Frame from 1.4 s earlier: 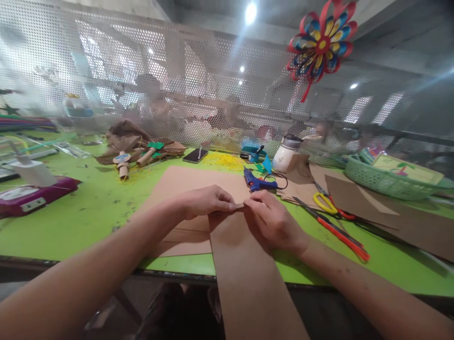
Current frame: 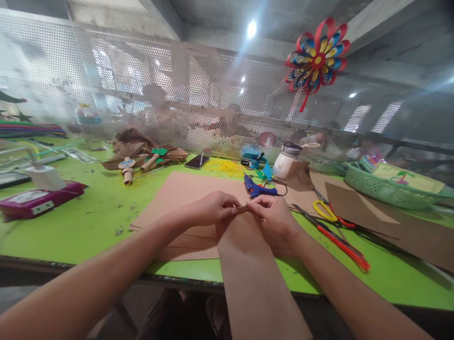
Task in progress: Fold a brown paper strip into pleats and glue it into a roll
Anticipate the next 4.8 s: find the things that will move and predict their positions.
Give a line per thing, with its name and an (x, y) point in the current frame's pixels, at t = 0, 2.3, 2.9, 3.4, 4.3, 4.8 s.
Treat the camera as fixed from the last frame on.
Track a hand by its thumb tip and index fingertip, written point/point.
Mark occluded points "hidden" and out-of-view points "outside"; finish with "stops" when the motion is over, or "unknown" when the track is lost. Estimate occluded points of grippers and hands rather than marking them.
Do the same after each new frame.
brown paper strip: (252, 274) (228, 227) (233, 233) (236, 237) (230, 264) (230, 241)
left hand: (241, 212)/(240, 216) (221, 204)/(224, 211) (232, 220)/(224, 225) (237, 223)/(229, 228) (228, 221)/(232, 224) (231, 207)/(237, 211)

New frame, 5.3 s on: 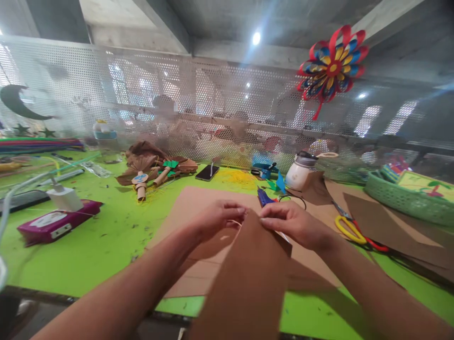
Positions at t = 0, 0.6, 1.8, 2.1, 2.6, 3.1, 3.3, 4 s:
brown paper strip: (248, 276) (245, 302) (247, 313) (248, 309) (247, 311) (250, 313) (250, 314) (259, 302)
right hand: (260, 225)/(256, 228) (253, 237)/(248, 237) (256, 238)/(256, 244) (258, 239)/(256, 243) (263, 244)/(258, 247) (264, 244)/(261, 246) (265, 246)/(264, 248) (264, 239)/(260, 241)

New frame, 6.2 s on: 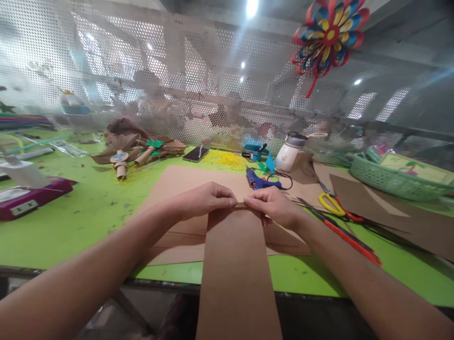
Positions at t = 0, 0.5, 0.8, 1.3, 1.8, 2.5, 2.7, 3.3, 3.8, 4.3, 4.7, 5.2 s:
brown paper strip: (237, 268) (240, 271) (241, 273) (240, 273) (238, 272) (241, 271) (238, 270) (243, 265) (245, 268) (230, 275) (233, 277) (233, 278)
left hand: (239, 204)/(234, 214) (237, 211)/(232, 220) (238, 214)/(231, 221) (233, 209)/(220, 218) (238, 211)/(231, 214) (233, 207)/(228, 215) (231, 206)/(230, 213) (244, 217)/(243, 221) (233, 188)/(234, 199) (227, 212)/(229, 213) (226, 215)/(227, 215) (227, 214)/(230, 220)
right hand: (245, 202)/(254, 214) (245, 209)/(256, 221) (243, 212)/(255, 223) (245, 210)/(254, 221) (240, 209)/(251, 219) (249, 210)/(253, 219) (252, 208)/(245, 211) (255, 223)/(245, 212) (245, 213)/(244, 218) (237, 216)/(232, 217) (238, 217)/(237, 218) (241, 218)/(239, 220)

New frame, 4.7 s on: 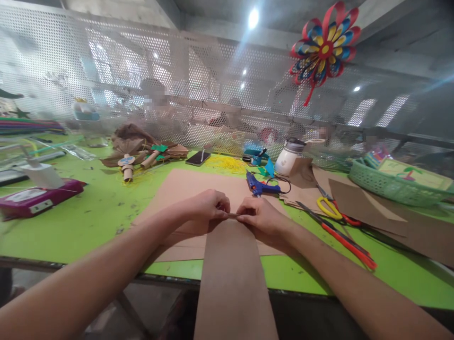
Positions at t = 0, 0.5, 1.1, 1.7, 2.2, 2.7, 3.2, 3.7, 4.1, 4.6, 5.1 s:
brown paper strip: (233, 276) (233, 277) (231, 276) (233, 278) (232, 281) (235, 266) (238, 263) (239, 263) (236, 262) stops
left hand: (226, 217)/(228, 217) (228, 215)/(231, 221) (231, 217)/(228, 216) (224, 217)/(226, 221) (225, 228)/(226, 232) (238, 201)/(226, 215) (237, 206)/(226, 217) (239, 206)/(234, 214) (237, 210)/(240, 213) (237, 211)/(241, 214) (233, 211)/(231, 219)
right hand: (239, 219)/(237, 220) (241, 219)/(239, 222) (245, 219)/(245, 226) (248, 223)/(247, 225) (248, 227)/(250, 228) (250, 213)/(245, 217) (244, 209)/(239, 208) (244, 206)/(245, 213) (245, 211)/(243, 213) (245, 213)/(242, 217) (246, 213)/(247, 220)

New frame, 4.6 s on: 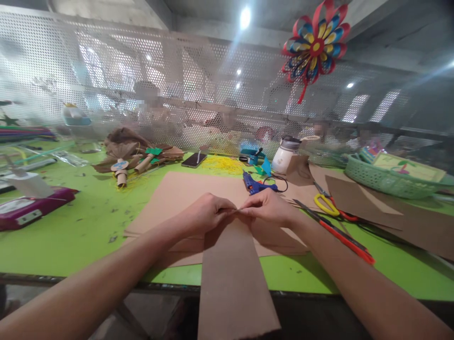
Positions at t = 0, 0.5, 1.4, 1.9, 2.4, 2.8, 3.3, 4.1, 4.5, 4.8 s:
brown paper strip: (233, 267) (233, 267) (225, 271) (220, 275) (217, 275) (220, 272) (222, 272) (222, 264) (239, 277) (235, 274)
left hand: (234, 213)/(239, 216) (230, 213)/(228, 221) (223, 214)/(218, 220) (230, 218)/(230, 223) (230, 217)/(229, 222) (220, 215)/(220, 221) (217, 213)/(214, 219) (229, 198)/(231, 207) (230, 214)/(227, 218) (227, 217)/(227, 221)
right hand: (242, 214)/(239, 218) (243, 214)/(245, 221) (243, 219)/(244, 227) (238, 223)/(244, 230) (237, 223)/(243, 231) (241, 222)/(244, 229) (243, 219)/(240, 223) (244, 213)/(241, 220) (234, 214)/(234, 223) (238, 217)/(235, 224)

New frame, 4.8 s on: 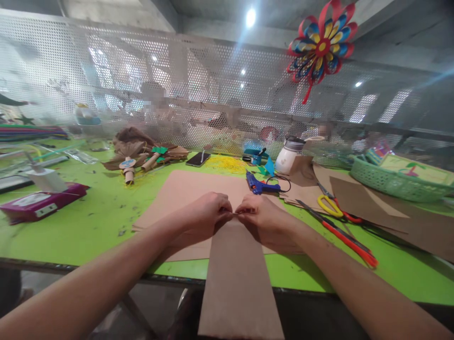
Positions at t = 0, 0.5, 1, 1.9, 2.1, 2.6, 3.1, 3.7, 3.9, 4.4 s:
brown paper strip: (238, 270) (240, 270) (240, 271) (237, 271) (227, 275) (218, 278) (230, 277) (228, 275) (228, 276) (230, 271)
left hand: (231, 215)/(230, 219) (232, 216)/(231, 222) (232, 216)/(229, 223) (219, 220)/(229, 226) (227, 222)/(227, 227) (229, 223)/(225, 225) (225, 218)/(225, 222) (217, 223)/(221, 223) (222, 219)/(220, 225) (229, 200)/(230, 208)
right hand: (241, 216)/(238, 221) (243, 217)/(241, 222) (247, 217)/(244, 222) (254, 226)/(249, 223) (250, 224)/(254, 225) (247, 225)/(245, 225) (247, 221)/(244, 226) (247, 227)/(250, 227) (248, 229)/(250, 229) (248, 219)/(245, 222)

